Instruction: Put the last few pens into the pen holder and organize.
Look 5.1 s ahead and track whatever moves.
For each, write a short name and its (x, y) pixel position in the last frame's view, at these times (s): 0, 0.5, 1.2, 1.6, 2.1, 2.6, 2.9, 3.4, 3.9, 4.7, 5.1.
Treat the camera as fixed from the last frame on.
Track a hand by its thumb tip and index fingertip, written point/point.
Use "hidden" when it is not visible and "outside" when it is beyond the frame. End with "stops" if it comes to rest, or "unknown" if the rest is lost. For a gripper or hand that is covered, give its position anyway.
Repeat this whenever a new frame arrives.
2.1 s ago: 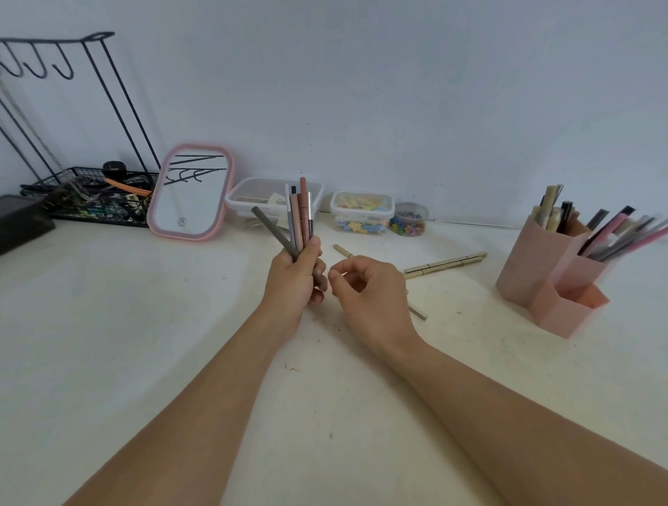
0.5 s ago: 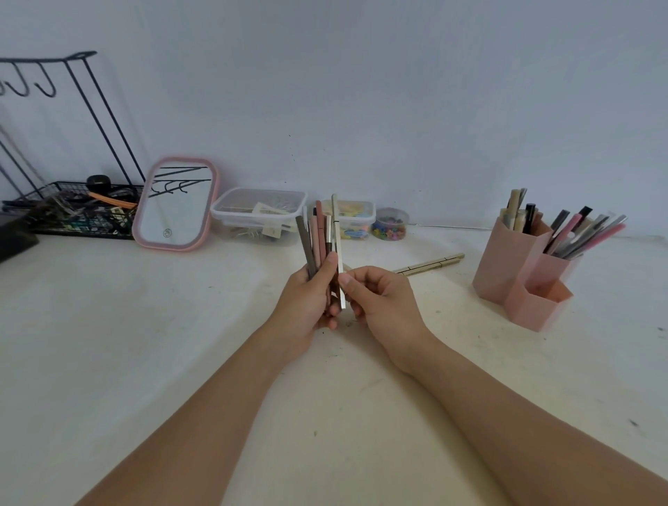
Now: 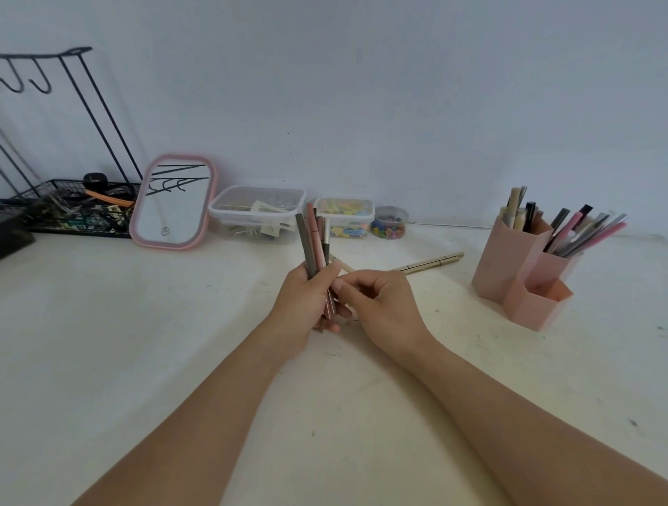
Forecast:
bundle of pens: (317, 258) (289, 244) (305, 243) (306, 245) (299, 241) (305, 245) (326, 250) (351, 263) (327, 256) (345, 259) (357, 263)
gold pen: (349, 269) (358, 276) (332, 239) (320, 240) (313, 237) (315, 240) hidden hidden hidden hidden hidden
gold pen: (424, 268) (424, 268) (424, 268) (424, 268) (412, 273) (385, 284) (380, 268) (370, 262) hidden hidden hidden
gold pen: (428, 263) (428, 263) (428, 263) (428, 263) (428, 263) (428, 263) (428, 263) (428, 263) (419, 265) (367, 265) hidden
left hand: (338, 262)/(339, 270) (321, 249)/(312, 261) (338, 245)/(327, 271) (334, 252)/(325, 268) (332, 252)/(318, 263) (335, 253)/(324, 263) (355, 260)/(343, 279) (389, 301)/(369, 294) (357, 273)/(344, 279) (377, 279)/(360, 288) (379, 293)/(365, 292)
right hand: (342, 280)/(336, 294) (372, 283)/(379, 290) (336, 284)/(332, 296) (338, 285)/(336, 300) (418, 274)/(406, 270) (391, 279)/(386, 283) (385, 249)/(378, 255) (372, 251)/(366, 256) (436, 275)/(414, 253) (376, 247)/(368, 254) (363, 256)/(374, 254)

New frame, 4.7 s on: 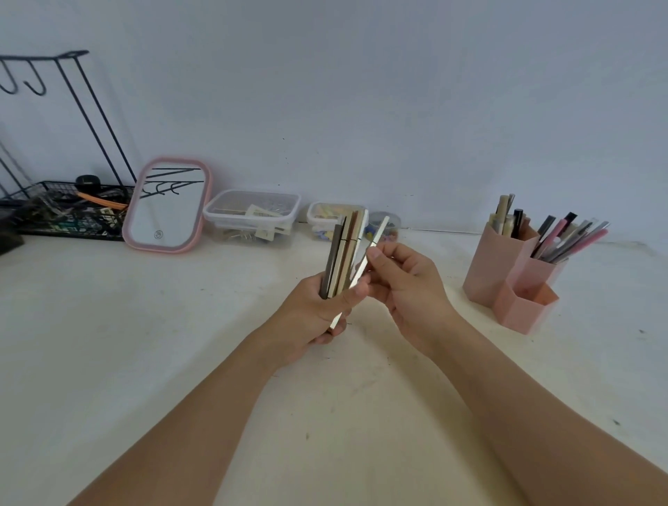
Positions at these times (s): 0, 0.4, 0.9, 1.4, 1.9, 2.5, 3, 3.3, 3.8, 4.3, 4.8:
bundle of pens: (340, 263) (351, 268) (395, 271) (433, 254) (468, 285) (512, 263) (441, 286) (448, 283) (443, 288) (437, 284) (494, 239)
pink pen holder: (509, 276) (509, 276) (509, 276) (509, 276) (490, 268) (384, 303) (384, 302) (385, 304) (387, 305) (387, 294) (453, 245)
left hand: (371, 283)/(354, 292) (373, 297)/(359, 296) (393, 319)/(382, 289) (371, 314)/(375, 296) (385, 312)/(383, 283) (373, 327)/(369, 280) (396, 311)/(374, 280) (400, 311)/(372, 271) (392, 310)/(370, 274) (386, 298)/(362, 263) (375, 284)/(362, 262)
right hand: (370, 252)/(362, 259) (357, 261)/(368, 258) (361, 252)/(367, 280) (408, 247)/(422, 284) (467, 291)/(475, 302) (464, 233)/(473, 264) (406, 261)/(405, 300) (412, 284)/(412, 293) (406, 287)/(427, 259) (392, 343)/(405, 279) (446, 280)/(466, 242)

